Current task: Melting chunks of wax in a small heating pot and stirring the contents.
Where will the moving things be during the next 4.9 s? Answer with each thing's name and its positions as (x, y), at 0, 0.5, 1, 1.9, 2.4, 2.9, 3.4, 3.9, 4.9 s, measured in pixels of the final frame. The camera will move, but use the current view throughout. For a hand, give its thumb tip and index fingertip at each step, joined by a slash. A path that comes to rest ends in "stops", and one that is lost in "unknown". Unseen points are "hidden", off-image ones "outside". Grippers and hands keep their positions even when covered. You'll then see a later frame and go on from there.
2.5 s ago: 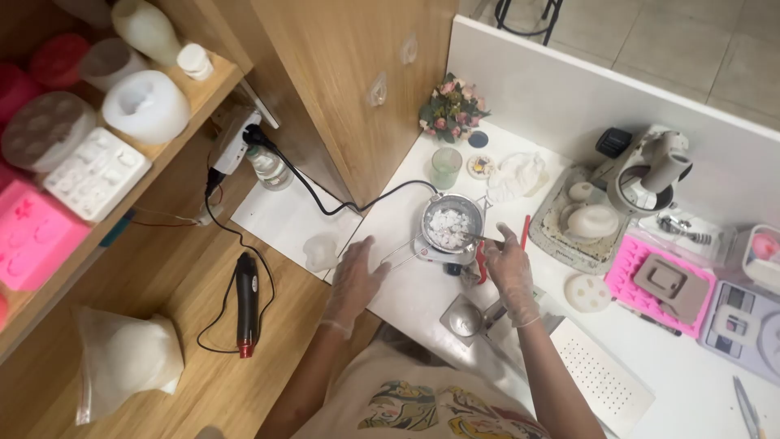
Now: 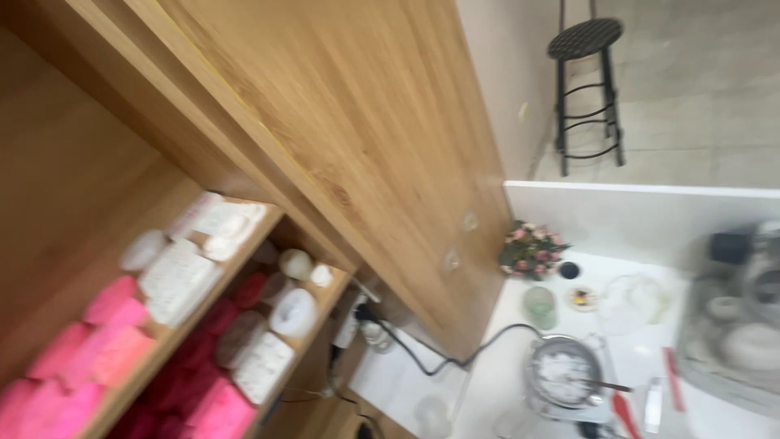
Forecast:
metal stirring spoon: (603, 384) (603, 384) (603, 384) (469, 182) (460, 181) (458, 182) (454, 180) (458, 180) (461, 183)

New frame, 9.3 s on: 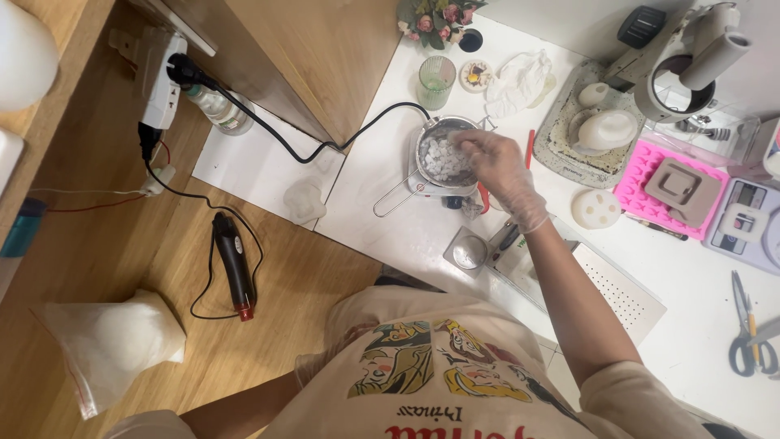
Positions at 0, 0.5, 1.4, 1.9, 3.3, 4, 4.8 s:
metal stirring spoon: (448, 140) (447, 144) (454, 148) (449, 155) (468, 137) (462, 142) (468, 145)
right hand: (464, 142)/(452, 132) (469, 150)/(458, 147) (477, 147)/(463, 145) (469, 155)/(458, 150) (485, 136)/(470, 137) (469, 143)/(462, 136) (480, 151)/(477, 140)

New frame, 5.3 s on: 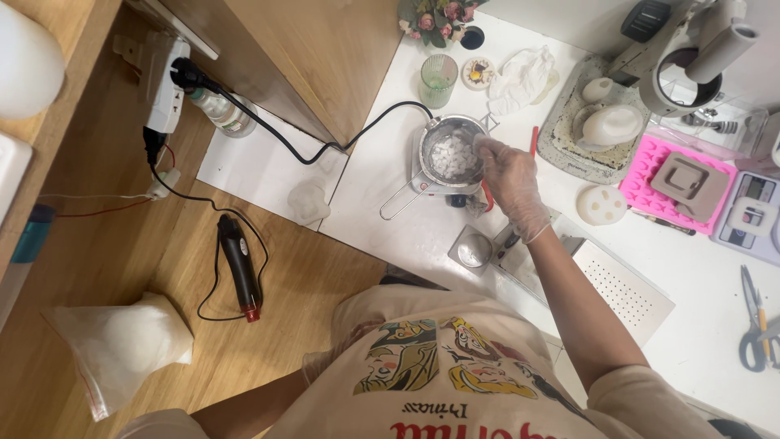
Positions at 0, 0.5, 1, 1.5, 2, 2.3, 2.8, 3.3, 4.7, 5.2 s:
metal stirring spoon: (469, 144) (473, 150) (474, 157) (476, 162) (479, 162) (484, 144) (477, 142) (481, 139) (485, 173) (483, 163)
left hand: (379, 352)/(385, 330) (380, 351)/(384, 329) (384, 356)/(388, 334) (384, 355)/(388, 333) (384, 356)/(390, 333) (383, 351)/(388, 328) (386, 351)/(389, 328) (384, 353)/(389, 330) (377, 313)/(380, 303) (470, 306)/(469, 238)
right hand: (482, 146)/(477, 138) (487, 153)/(484, 144) (488, 161)/(486, 149) (488, 164)/(488, 152) (496, 162)/(493, 153) (504, 132)/(493, 130) (493, 134)/(486, 134) (496, 131)/(487, 131) (504, 188)/(500, 177) (507, 185)/(501, 185)

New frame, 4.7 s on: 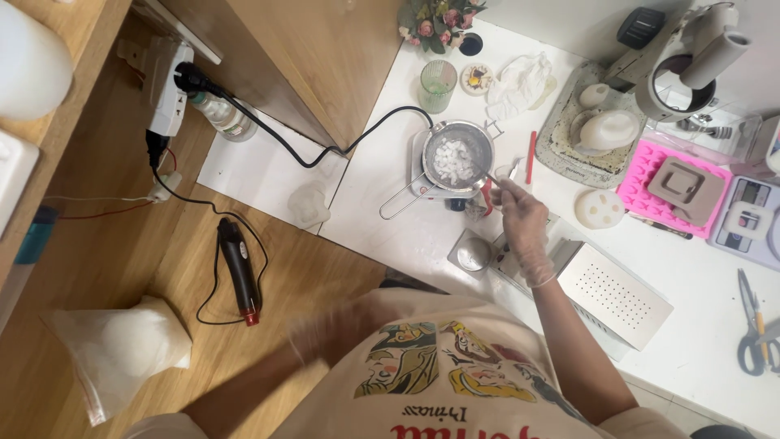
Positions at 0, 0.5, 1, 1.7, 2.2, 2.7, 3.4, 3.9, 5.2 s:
metal stirring spoon: (485, 174) (483, 165) (484, 177) (482, 181) (491, 164) (482, 159) (484, 166) (471, 166) (469, 147)
left hand: (378, 314)/(381, 304) (471, 304)/(469, 237) (494, 259)/(478, 179) (422, 200)/(406, 192) (413, 194)/(398, 178) stops
right hand: (504, 189)/(500, 179) (507, 187)/(501, 186) (504, 192)/(500, 184) (502, 202)/(497, 188) (507, 175)/(503, 162) (507, 165)/(494, 163) (509, 155)/(501, 158) (505, 170)/(491, 167) (483, 152)/(478, 143)

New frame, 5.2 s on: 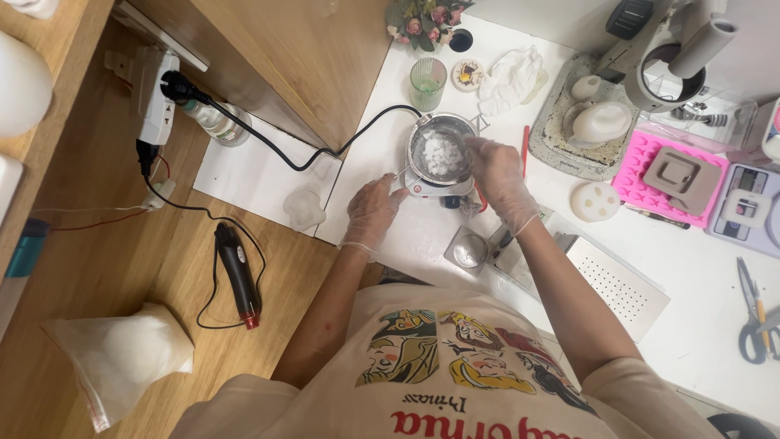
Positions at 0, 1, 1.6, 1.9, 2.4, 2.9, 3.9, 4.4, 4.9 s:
metal stirring spoon: (459, 143) (463, 140) (466, 169) (459, 152) (464, 168) (474, 140) (462, 167) (454, 166) (476, 159)
right hand: (474, 148)/(469, 138) (479, 148)/(472, 140) (488, 165)/(477, 163) (487, 161)/(475, 158) (487, 167)/(478, 165) (492, 153)/(489, 144) (486, 169)/(475, 167) (475, 167)/(462, 163) (497, 161)/(485, 156)

